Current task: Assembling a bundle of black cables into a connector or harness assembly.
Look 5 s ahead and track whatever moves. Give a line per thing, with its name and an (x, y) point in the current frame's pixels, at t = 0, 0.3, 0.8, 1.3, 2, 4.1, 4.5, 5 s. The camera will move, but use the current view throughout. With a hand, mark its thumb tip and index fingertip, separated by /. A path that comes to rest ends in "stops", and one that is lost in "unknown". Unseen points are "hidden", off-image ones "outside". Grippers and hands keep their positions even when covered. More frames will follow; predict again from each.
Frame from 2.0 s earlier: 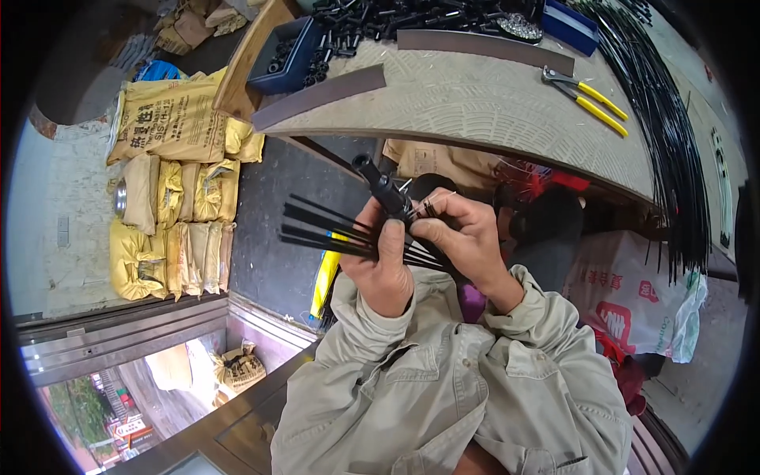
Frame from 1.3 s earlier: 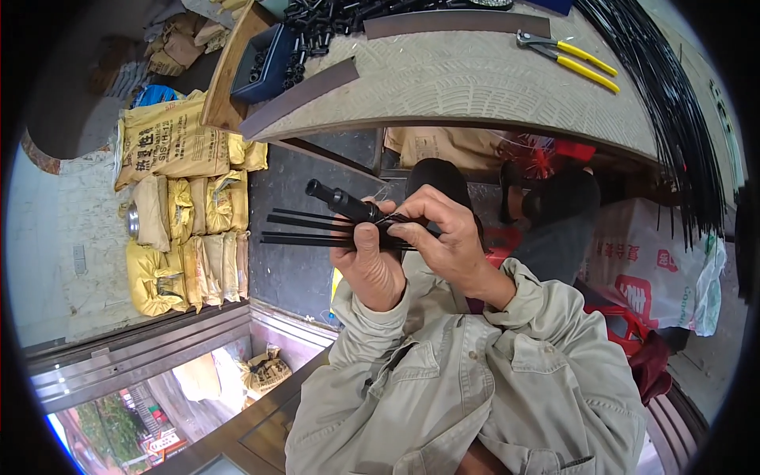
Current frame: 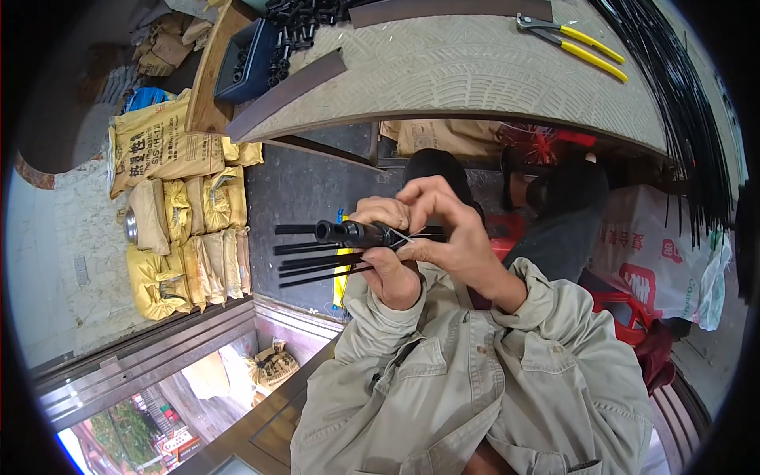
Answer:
bundle of black ribs wired to a tubular hub: (374, 243) (377, 251) (402, 228) (437, 215) (452, 260) (458, 295) (458, 287) (452, 261)
yellow-handled end-cutting pliers: (571, 43) (571, 43) (571, 43) (576, 40) (547, 228) (541, 308) (543, 299) (533, 254)
left hand: (370, 256)/(393, 218) (376, 270)/(401, 227) (442, 215)/(426, 203) (476, 214)/(465, 207) (495, 265)/(479, 247) (480, 326)/(514, 280) (486, 322)/(512, 267) (497, 288)/(492, 226)
right hand: (401, 254)/(415, 222) (407, 256)/(411, 202) (466, 209)/(445, 161) (587, 57)/(598, 52) (590, 213)/(552, 172) (576, 350)/(548, 309) (574, 328)/(554, 297) (551, 271)/(542, 246)

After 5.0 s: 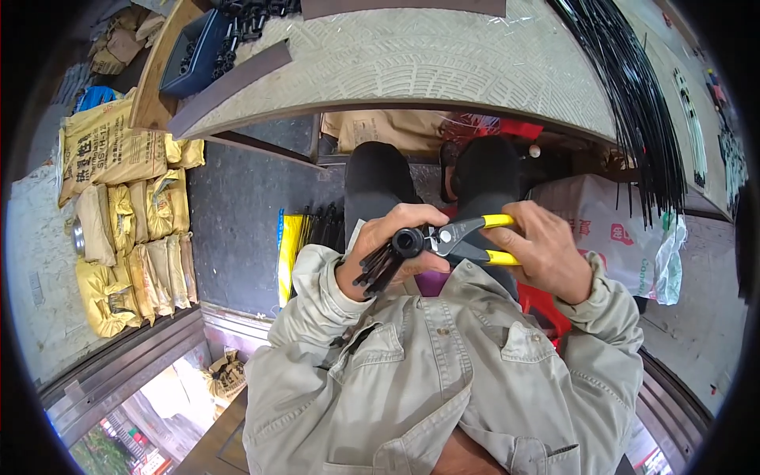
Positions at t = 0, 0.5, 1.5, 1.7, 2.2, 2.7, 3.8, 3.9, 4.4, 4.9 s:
bundle of black ribs wired to a tubular hub: (398, 249) (348, 237) (347, 272) (367, 267) (358, 244) (367, 232) (374, 200) (363, 193) (339, 206) (355, 201)
yellow-handled end-cutting pliers: (481, 239) (453, 207) (464, 262) (474, 275) (469, 255) (469, 235) (441, 259) (431, 257) (444, 218) (444, 224)
left hand: (447, 274)/(438, 211) (399, 228)/(355, 151) (404, 292)/(400, 189) (411, 307)/(427, 238) (416, 289)/(429, 223) (418, 275)/(422, 205) (344, 202)/(420, 203) (341, 196)/(413, 200) (318, 214)/(385, 184) (340, 204)/(398, 183)
right hand: (501, 255)/(491, 230) (478, 196)/(457, 174) (497, 287)/(480, 267) (519, 318)/(473, 275) (514, 278)/(481, 243) (501, 275)/(484, 228) (482, 280)/(468, 320) (457, 281)/(453, 308) (469, 248)/(469, 230) (453, 244)/(453, 223)

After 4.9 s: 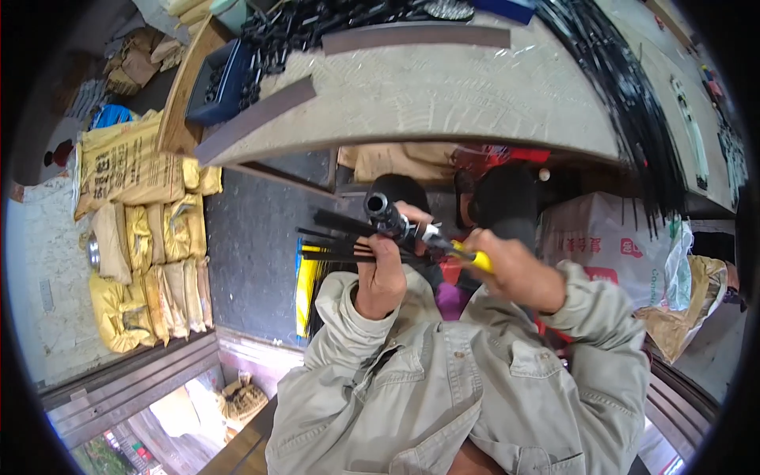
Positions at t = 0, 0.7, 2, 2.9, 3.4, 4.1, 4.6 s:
bundle of black ribs wired to a tubular hub: (384, 233) (388, 208) (409, 275) (426, 281) (421, 286) (393, 267) (387, 265)
yellow-handled end-cutting pliers: (461, 252) outside (475, 239) (513, 278) (493, 261) (460, 237) (458, 257)
left hand: (373, 236)/(419, 216) (380, 202)/(421, 193) (411, 291)/(440, 250) (424, 294)/(455, 262) (420, 300)/(449, 260) (391, 274)/(425, 244) (384, 274)/(422, 243)
right hand: (469, 269)/(469, 250) (457, 17)/(467, 12) (442, 274)/(448, 261) (458, 279)/(459, 263) (452, 296)/(455, 272) (425, 264)/(428, 252) (508, 249)/(499, 231)

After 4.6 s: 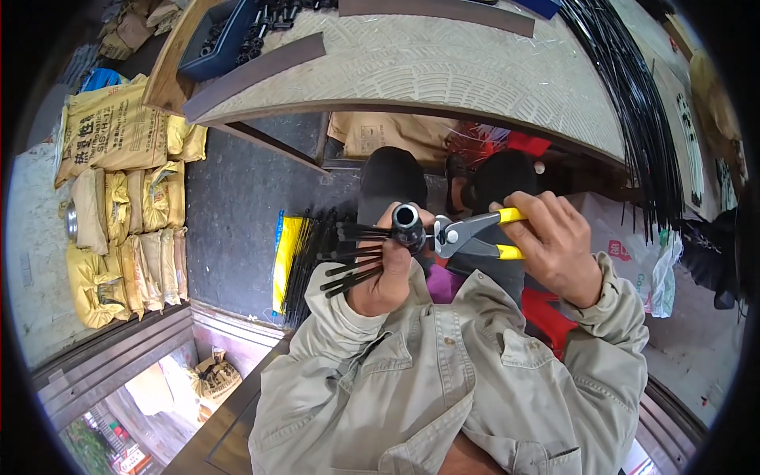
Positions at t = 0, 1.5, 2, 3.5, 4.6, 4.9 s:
bundle of black ribs wired to a tubular hub: (395, 237) (397, 243) (391, 248) (480, 175) (513, 174) (497, 181)
yellow-handled end-cutting pliers: (489, 234) (504, 242) (530, 67) stops
left hand: (397, 247)/(433, 217) (398, 256)/(431, 224) (370, 265)/(409, 195) (481, 174)/(477, 150) (510, 187)/(505, 147) (497, 194)/(490, 152)
right hand: (519, 234)/(513, 214) (531, 262)/(519, 249) (519, 95)/(531, 74) (473, 184)/(481, 169) (530, 184)/(508, 145) (520, 182)/(498, 147)

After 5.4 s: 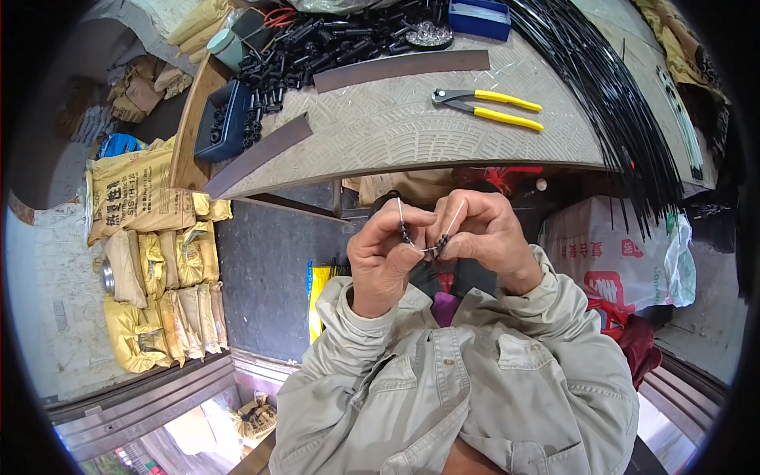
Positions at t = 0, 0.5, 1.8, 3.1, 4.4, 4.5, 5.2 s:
bundle of black ribs wired to a tubular hub: (430, 249) (418, 219) (371, 249) (495, 174) (448, 169) (449, 170) (443, 185)
small black notched ring cap: hidden hidden hidden (499, 143) (446, 146) (447, 147) (436, 162)
left hand: (419, 255)/(425, 219) (423, 219)/(409, 215) (391, 262)/(394, 239) (513, 179)/(501, 163) (443, 176)/(426, 140) (442, 176)/(425, 140) (437, 185)/(416, 152)
right hand: (441, 255)/(451, 240) (434, 226)/(456, 210) (256, 99)/(258, 95) (512, 142)/(516, 138) (458, 155)/(453, 141) (456, 155)/(450, 140) (453, 162)/(448, 157)

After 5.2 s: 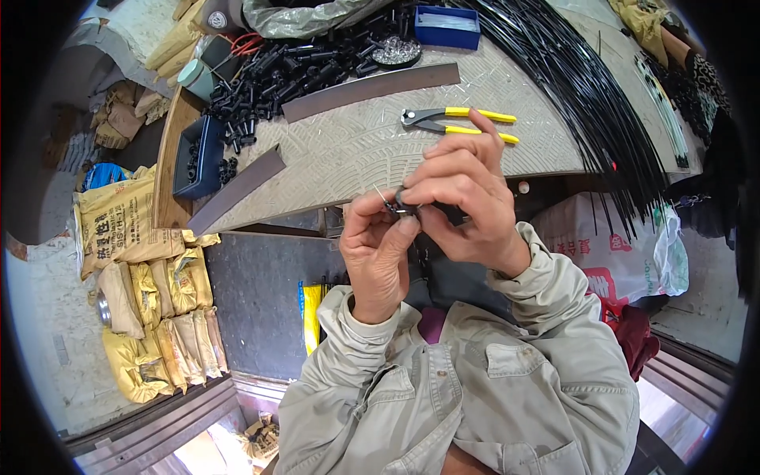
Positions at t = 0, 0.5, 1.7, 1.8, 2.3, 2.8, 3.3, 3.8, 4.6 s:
bundle of black ribs wired to a tubular hub: (413, 223) (405, 246) (368, 286) (374, 281) (372, 285) (378, 271) (362, 295) (371, 303) (359, 298)
small black notched ring cap: (405, 199) (391, 228) (350, 284) (356, 280) (354, 281) (359, 266) (339, 308) (356, 308) (349, 283)
left hand: (408, 222)/(385, 190) (390, 249)/(378, 219) (350, 297)/(351, 273) (354, 291)/(355, 268) (350, 295)/(347, 273) (359, 279)/(340, 253) (353, 313)/(337, 277) (381, 319)/(367, 285) (327, 297)/(376, 265)
right hand: (423, 197)/(415, 197) (406, 249)/(406, 232) (367, 291)/(374, 255) (373, 291)/(380, 259) (371, 287)/(369, 266) (374, 278)/(367, 250) (381, 282)/(371, 267) (382, 297)/(368, 287) (470, 132)/(482, 119)

